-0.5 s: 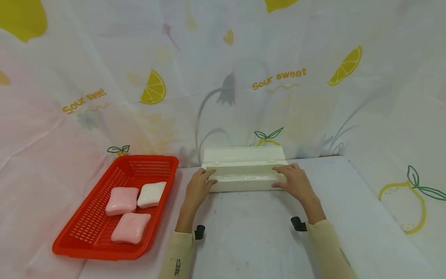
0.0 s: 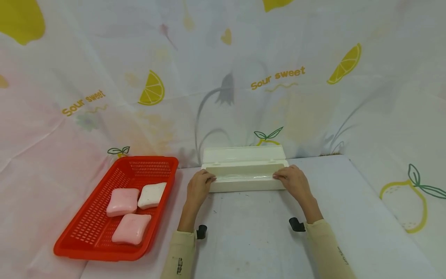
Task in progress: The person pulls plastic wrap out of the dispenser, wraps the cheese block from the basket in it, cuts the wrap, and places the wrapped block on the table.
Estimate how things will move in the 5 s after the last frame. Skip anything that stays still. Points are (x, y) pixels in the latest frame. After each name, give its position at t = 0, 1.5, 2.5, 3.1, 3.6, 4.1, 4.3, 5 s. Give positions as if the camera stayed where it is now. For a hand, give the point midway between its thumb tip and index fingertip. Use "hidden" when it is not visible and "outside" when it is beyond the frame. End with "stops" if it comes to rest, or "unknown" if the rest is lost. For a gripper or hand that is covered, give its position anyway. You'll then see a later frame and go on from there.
clear plastic wrap sheet: (245, 177) (247, 164) (249, 163) (251, 164) (251, 172) (246, 210) (247, 225) (248, 226)
left hand: (211, 178) (204, 159) (195, 155) (185, 158) (184, 176) (197, 227) (205, 252) (210, 272)
right hand: (271, 177) (280, 154) (295, 147) (313, 145) (318, 159) (292, 225) (289, 245) (286, 270)

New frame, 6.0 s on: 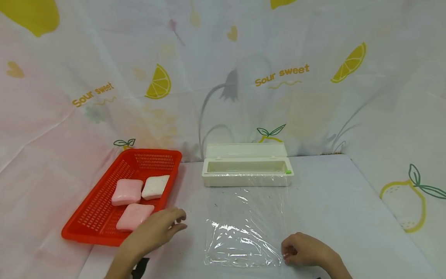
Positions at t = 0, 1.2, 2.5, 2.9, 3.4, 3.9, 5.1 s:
pink square cheese block: (135, 216) (138, 219) (131, 205) (133, 192) (164, 193) (195, 204) (245, 216)
left hand: (181, 228) (140, 216) (119, 203) (117, 198) (149, 196) (185, 202) (234, 214)

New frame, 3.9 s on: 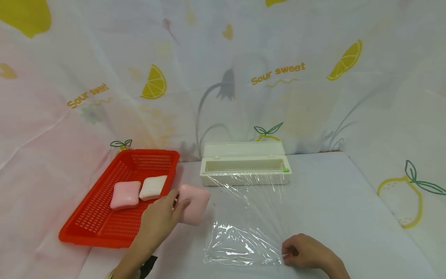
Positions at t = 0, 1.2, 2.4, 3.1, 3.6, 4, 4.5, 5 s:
pink square cheese block: (192, 205) (243, 216) stops
clear plastic wrap sheet: (246, 222) (246, 221) (246, 222) (246, 222) (246, 218) (245, 213) (246, 209) (246, 208)
left hand: (183, 202) (232, 213) (219, 237) (207, 260) (204, 254) (206, 240) (207, 223) (206, 213)
right hand: (284, 263) (283, 264) (283, 263) (283, 264) (284, 262) (281, 247) (281, 218) (279, 209)

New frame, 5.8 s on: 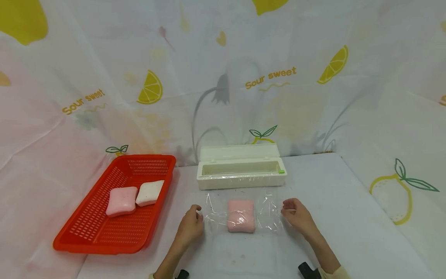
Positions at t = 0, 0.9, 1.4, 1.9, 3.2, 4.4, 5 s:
pink square cheese block: (241, 215) (241, 216) (241, 216) (240, 218) (241, 211) (240, 189) (240, 188)
clear plastic wrap sheet: (242, 211) (240, 209) (240, 207) (240, 206) (241, 200) (240, 182) (241, 181)
left hand: (200, 214) (229, 227) (229, 227) (229, 229) (231, 217) (226, 186) (226, 181)
right hand: (279, 207) (248, 225) (247, 227) (246, 228) (247, 216) (245, 187) (244, 183)

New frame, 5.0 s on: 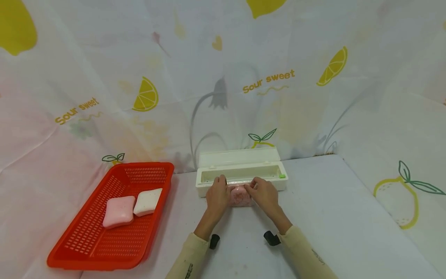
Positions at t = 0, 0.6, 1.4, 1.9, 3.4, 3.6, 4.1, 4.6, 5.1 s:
clear plastic wrap sheet: (240, 194) (247, 200) (247, 195) (247, 195) (247, 195) (247, 195) (240, 192) (240, 195) (238, 199)
green sliding cutter: (282, 176) (282, 176) (282, 176) (282, 176) (199, 183) (200, 183) hidden hidden hidden
left hand: (226, 187) (227, 187) (247, 181) (272, 177) (194, 184) (194, 183) (202, 187) (202, 189) (210, 197)
right hand: (245, 189) (256, 182) (274, 177) (275, 176) (274, 176) (274, 177) (270, 180) (269, 182) (263, 188)

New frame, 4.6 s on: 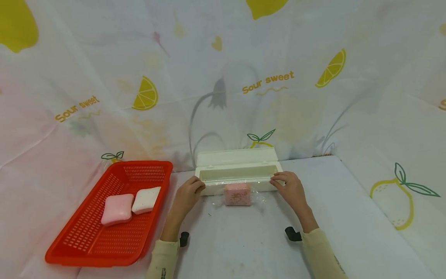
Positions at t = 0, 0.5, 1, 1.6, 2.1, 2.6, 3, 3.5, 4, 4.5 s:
pink square cheese block: (238, 195) (238, 195) (238, 195) (236, 195) (235, 199) (238, 216) (239, 232) stops
clear plastic wrap sheet: (238, 193) (236, 197) (236, 195) (233, 194) (233, 202) (235, 223) (237, 237) (237, 243) (239, 243) (238, 237)
left hand: (200, 188) (208, 196) (218, 197) (220, 196) (218, 192) (230, 194) (238, 206) (234, 207) (227, 250) (232, 264)
right hand: (267, 182) (261, 188) (252, 196) (246, 195) (246, 201) (249, 231) (245, 250) (245, 248) (249, 251) (242, 258)

